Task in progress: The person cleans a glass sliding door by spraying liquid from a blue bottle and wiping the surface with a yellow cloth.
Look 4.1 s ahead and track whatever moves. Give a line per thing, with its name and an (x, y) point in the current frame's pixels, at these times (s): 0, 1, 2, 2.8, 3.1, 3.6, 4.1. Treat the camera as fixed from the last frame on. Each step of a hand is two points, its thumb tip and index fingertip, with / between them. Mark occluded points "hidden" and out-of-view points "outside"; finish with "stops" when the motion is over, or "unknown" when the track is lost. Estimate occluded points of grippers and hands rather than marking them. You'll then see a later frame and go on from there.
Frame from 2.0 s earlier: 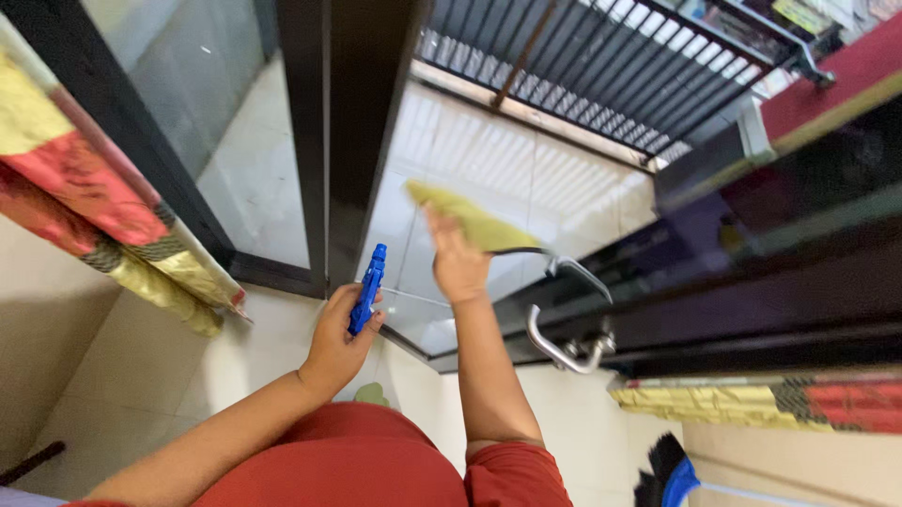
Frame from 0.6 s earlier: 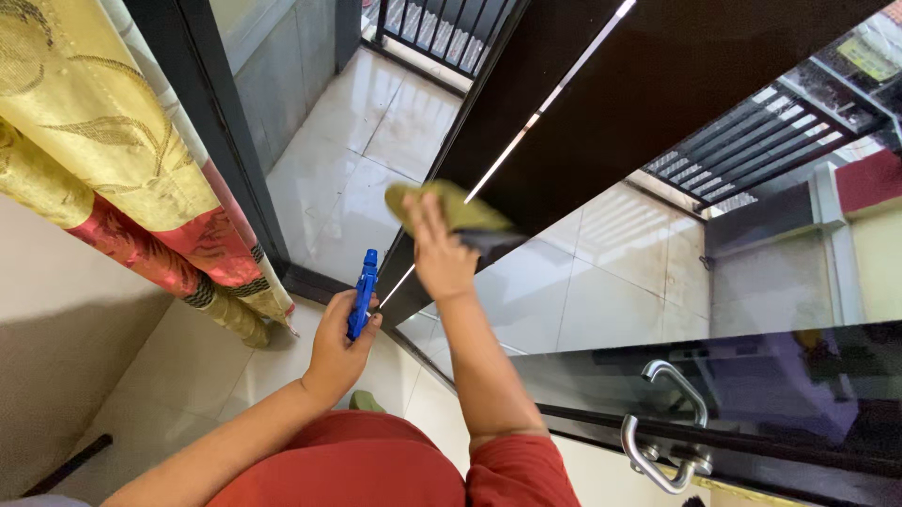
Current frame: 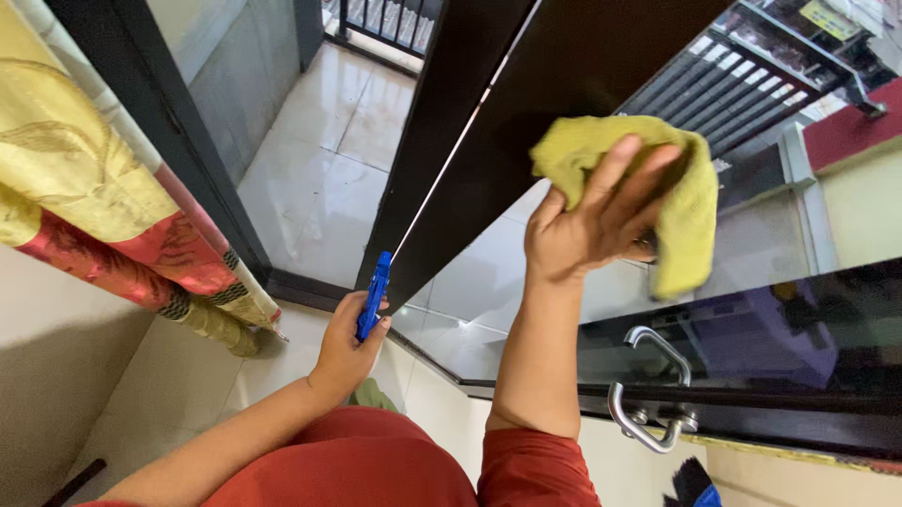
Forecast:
blue-headed spray bottle: (372, 304) (423, 321) (450, 351) (429, 350) (426, 351) (414, 347) (433, 348)
yellow cleaning cloth: (634, 183) (593, 333) (533, 309) (511, 299) (658, 254) (483, 291) (811, 247)
left hand: (386, 321)/(382, 304) (433, 339)/(432, 323) (459, 369)/(457, 351) (442, 368)/(439, 350) (439, 365)/(436, 348) (427, 365)/(424, 348) (445, 367)/(443, 349)
right hand: (545, 190)/(601, 162) (544, 308)/(601, 330) (505, 308)/(532, 289) (492, 303)/(497, 275) (590, 235)/(651, 220) (468, 295)/(463, 263) (725, 225)/(820, 212)

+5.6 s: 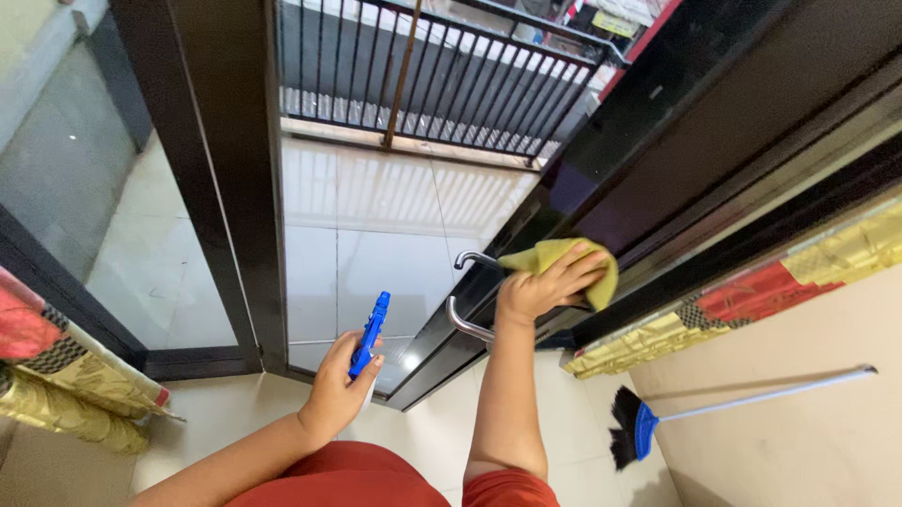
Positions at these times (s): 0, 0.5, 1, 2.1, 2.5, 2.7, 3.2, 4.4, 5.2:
blue-headed spray bottle: (368, 345) (329, 349) (284, 347) (228, 328) (202, 323) (216, 318) (240, 312) (277, 328) (285, 373)
yellow cleaning cloth: (568, 268) (598, 152) (518, 212) (270, 10) (274, 256) (264, 207) (319, 212) (455, 184) (387, 287)
left hand: (379, 356)/(377, 338) (344, 365)/(342, 347) (302, 360)/(297, 345) (247, 338)/(240, 324) (221, 333)/(215, 320) (236, 328)/(230, 314) (255, 322)/(252, 308) (291, 340)/(287, 325) (301, 384)/(294, 369)
right hand: (543, 262)/(590, 237) (546, 123)/(607, 106) (471, 199)/(534, 179) (268, 62)/outside (277, 273)/(238, 251) (274, 219)/(237, 195) (306, 216)/(306, 187) (413, 170)/(485, 182) (395, 305)/(387, 280)

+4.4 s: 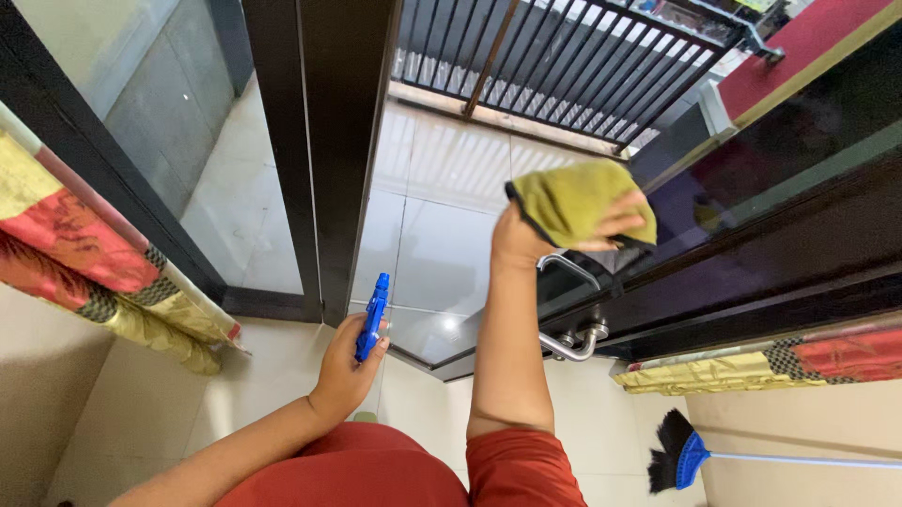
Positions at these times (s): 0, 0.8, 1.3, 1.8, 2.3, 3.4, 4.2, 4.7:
blue-headed spray bottle: (372, 325) (372, 369) (395, 392) (402, 388) (392, 371) (385, 356) (407, 376) (427, 382)
yellow cleaning cloth: (581, 204) (468, 285) (487, 340) (489, 332) (470, 324) (469, 295) (502, 287) (480, 347)
left hand: (384, 340)/(382, 324) (386, 383)/(380, 366) (406, 405)/(402, 388) (415, 403)/(411, 390) (404, 377)/(399, 369) (396, 363)/(392, 355) (416, 383)/(412, 374) (434, 393)/(432, 382)
right hand: (534, 182)/(618, 208) (473, 305)/(469, 278) (501, 360)/(500, 335) (501, 355)/(501, 332) (465, 340)/(469, 321) (447, 295)/(465, 286) (490, 303)/(502, 289) (480, 351)/(480, 341)

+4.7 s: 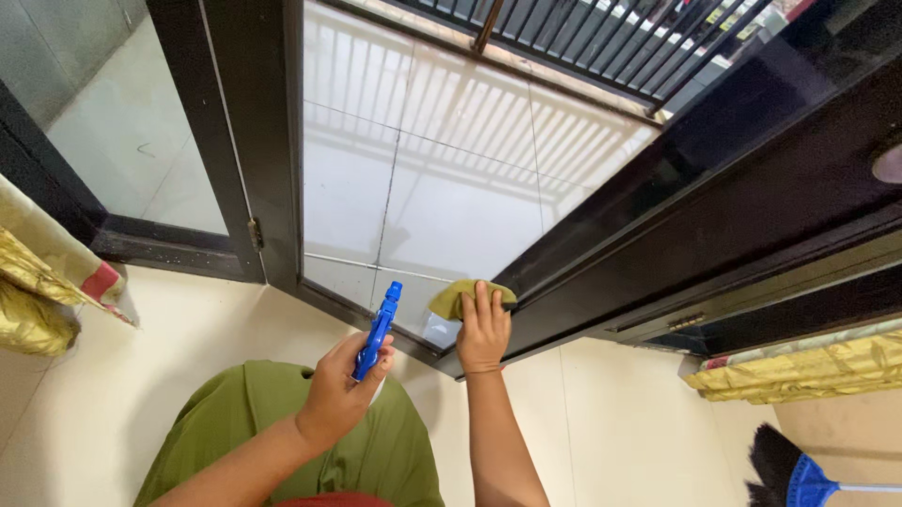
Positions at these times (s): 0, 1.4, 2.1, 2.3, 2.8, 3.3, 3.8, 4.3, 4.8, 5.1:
blue-headed spray bottle: (375, 339) (365, 355) (323, 334) (310, 328) (271, 331) (285, 326) (286, 324) (274, 317) (285, 322) (301, 325)
yellow cleaning cloth: (471, 299) (531, 291) (446, 248) (384, 284) (332, 166) (404, 261) (360, 271) (339, 150) (335, 296) (413, 340)
left hand: (387, 360)/(385, 342) (376, 375)/(374, 357) (340, 347)/(334, 333) (328, 341)/(323, 331) (290, 340)/(286, 333) (302, 336)/(295, 331) (303, 331)/(298, 327) (292, 327)/(286, 324) (302, 330)/(297, 328) (314, 333)/(309, 332)
right hand: (471, 305)/(471, 287) (501, 295)/(525, 276) (424, 255)/(425, 232) (385, 299)/(364, 271) (340, 190)/(320, 155) (405, 282)/(411, 251) (370, 284)/(365, 255) (353, 192)/(340, 158) (345, 318)/(330, 291) (422, 358)/(407, 331)

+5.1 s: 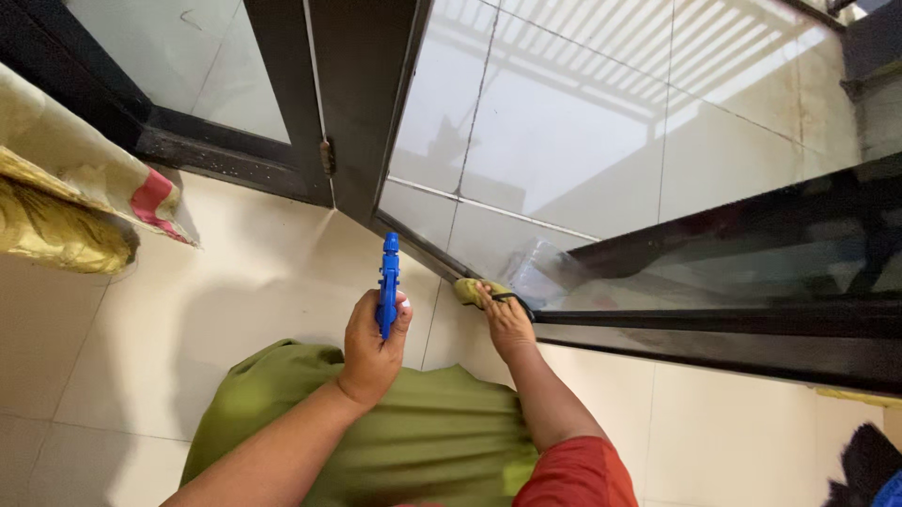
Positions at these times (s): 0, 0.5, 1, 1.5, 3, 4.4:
blue-headed spray bottle: (389, 294) (417, 298) (414, 299) (406, 290) (413, 298) (383, 292)
yellow cleaning cloth: (483, 293) (464, 281) (472, 287) (483, 277) (508, 268) (502, 303)
left hand: (406, 306)/(397, 303) (434, 312)/(425, 305) (430, 313)/(422, 306) (426, 306)/(416, 301) (432, 312)/(422, 303) (402, 304)/(393, 298)
right hand: (491, 313)/(478, 283) (471, 308)/(468, 280) (484, 285)/(492, 279) (501, 283)/(512, 281) (493, 285)/(528, 260) (485, 284)/(493, 281)

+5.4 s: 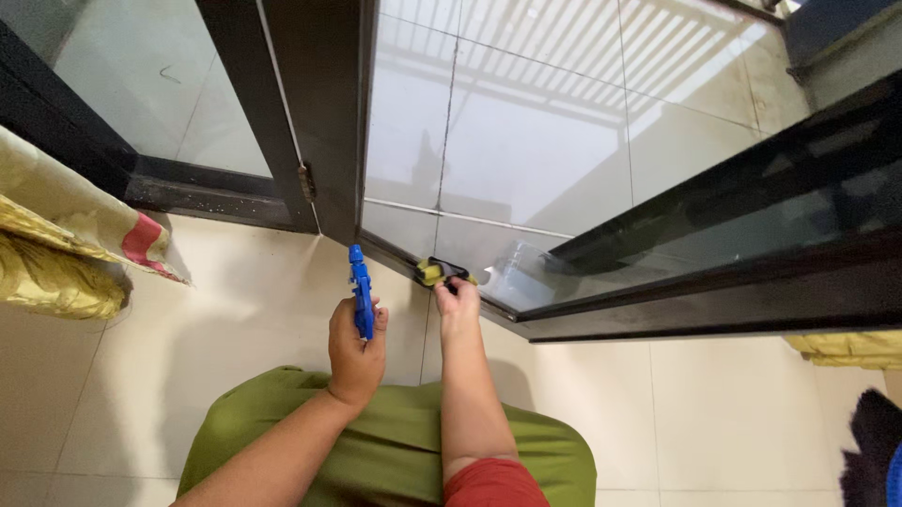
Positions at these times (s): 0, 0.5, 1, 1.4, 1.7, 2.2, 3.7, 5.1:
blue-headed spray bottle: (362, 300) (368, 297) (374, 298) (381, 298) (388, 302) (390, 304) (355, 296) (370, 299)
yellow cleaning cloth: (444, 273) (452, 211) (649, 223) (480, 266) (767, 266) (596, 331) (376, 153) (470, 117)
left hand: (382, 309)/(372, 304) (390, 308)/(380, 302) (395, 308)/(386, 301) (400, 309)/(391, 302) (406, 313)/(398, 306) (408, 316)/(399, 308) (376, 302)/(366, 295) (391, 308)/(382, 297)
right hand: (454, 269)/(456, 257) (450, 225)/(445, 200) (591, 200)/(631, 204) (475, 275)/(465, 253) (724, 277)/(817, 307) (578, 312)/(589, 306) (418, 177)/(390, 161) (433, 176)/(444, 147)

